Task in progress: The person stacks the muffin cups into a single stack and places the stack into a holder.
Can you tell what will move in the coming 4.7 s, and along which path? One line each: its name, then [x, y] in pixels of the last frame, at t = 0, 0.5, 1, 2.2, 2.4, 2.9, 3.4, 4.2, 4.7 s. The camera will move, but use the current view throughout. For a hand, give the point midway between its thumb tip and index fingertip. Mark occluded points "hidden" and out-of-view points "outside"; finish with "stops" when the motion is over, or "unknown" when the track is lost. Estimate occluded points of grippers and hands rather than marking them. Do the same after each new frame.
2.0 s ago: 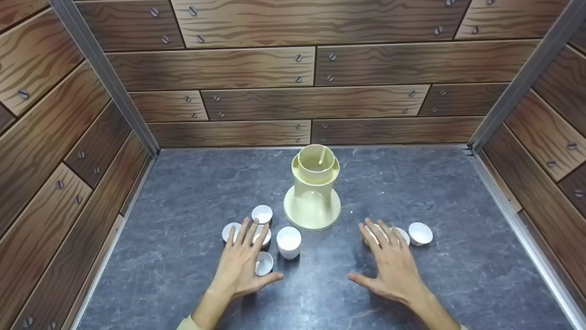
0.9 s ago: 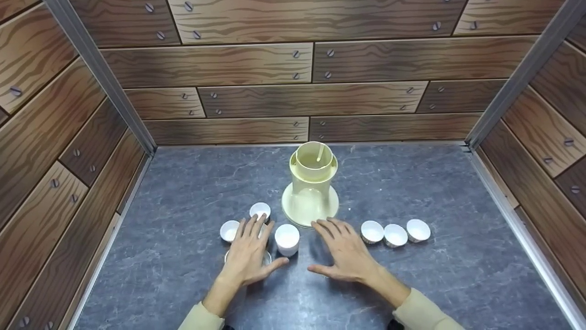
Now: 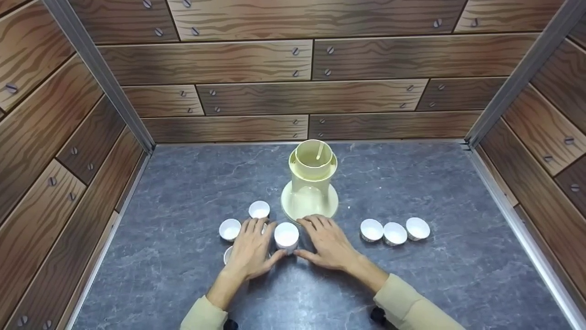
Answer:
stack of white muffin cups: [287, 237] [287, 236] [287, 237] [296, 242] [298, 243] [303, 247] [308, 250] [314, 255] [317, 258]
left hand: [291, 238] [290, 240] [290, 241] [299, 247] [301, 248] [306, 250] [310, 253] [317, 259] [320, 262]
right hand: [305, 237] [301, 238] [302, 239] [311, 244] [313, 246] [317, 249] [322, 252] [329, 258] [332, 261]

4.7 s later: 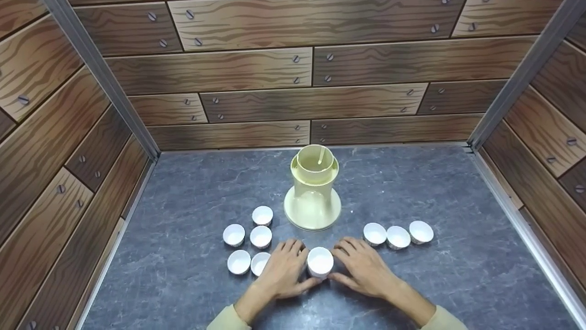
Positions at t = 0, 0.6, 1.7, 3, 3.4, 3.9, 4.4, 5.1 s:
right hand: [336, 265] [338, 267] [353, 257] [377, 234] stops

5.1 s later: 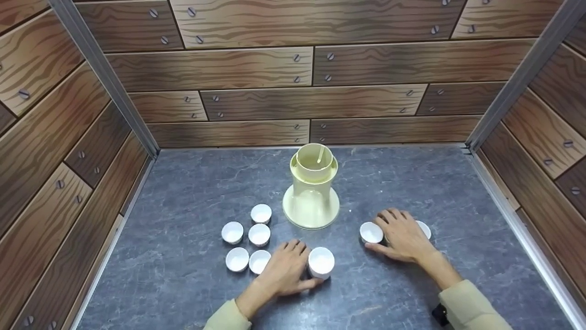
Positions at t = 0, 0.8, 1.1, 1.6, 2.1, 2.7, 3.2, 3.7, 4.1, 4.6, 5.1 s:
white muffin cup: [371, 233] [367, 236] [363, 237] [357, 239] [352, 241] [341, 247] [334, 251] [329, 255] [326, 258] stops
right hand: [376, 235] [371, 238] [367, 239] [361, 241] [355, 243] [346, 249] [339, 254] [333, 257] [331, 259] stops

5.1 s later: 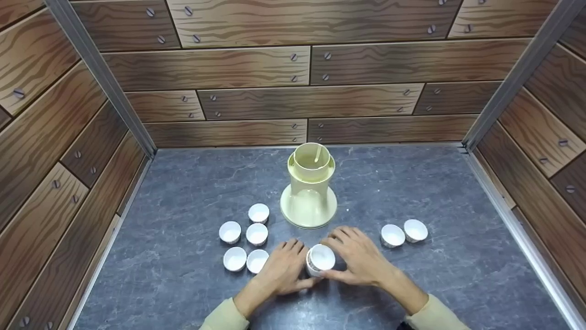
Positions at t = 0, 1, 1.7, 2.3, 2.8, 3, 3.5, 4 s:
right hand: [327, 260] [324, 260] [323, 261] [329, 258] [341, 254] [346, 251] [360, 245] [373, 239]

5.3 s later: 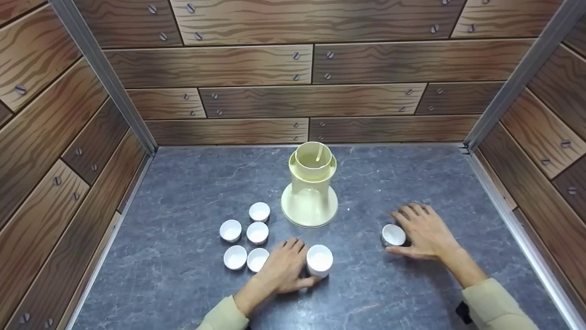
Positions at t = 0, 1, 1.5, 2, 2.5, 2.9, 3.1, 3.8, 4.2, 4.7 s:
white muffin cup: [393, 236] [393, 236] [393, 236] [392, 236] [391, 237] [388, 237] [387, 237] [381, 239] [377, 242] [373, 243]
right hand: [393, 233] [395, 236] [395, 237] [394, 237] [392, 237] [390, 237] [388, 238] [382, 239] [378, 242] [373, 244]

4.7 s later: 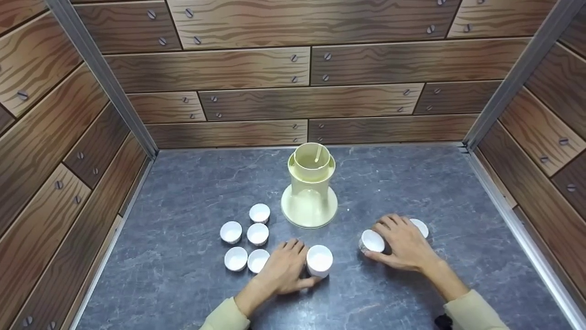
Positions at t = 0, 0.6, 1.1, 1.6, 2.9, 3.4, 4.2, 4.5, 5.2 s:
white muffin cup: [372, 242] [363, 242] [358, 241] [353, 240] [340, 242] [333, 247] [326, 252] [325, 253] [323, 255]
right hand: [373, 244] [366, 243] [361, 242] [356, 242] [343, 244] [337, 249] [330, 253] stops

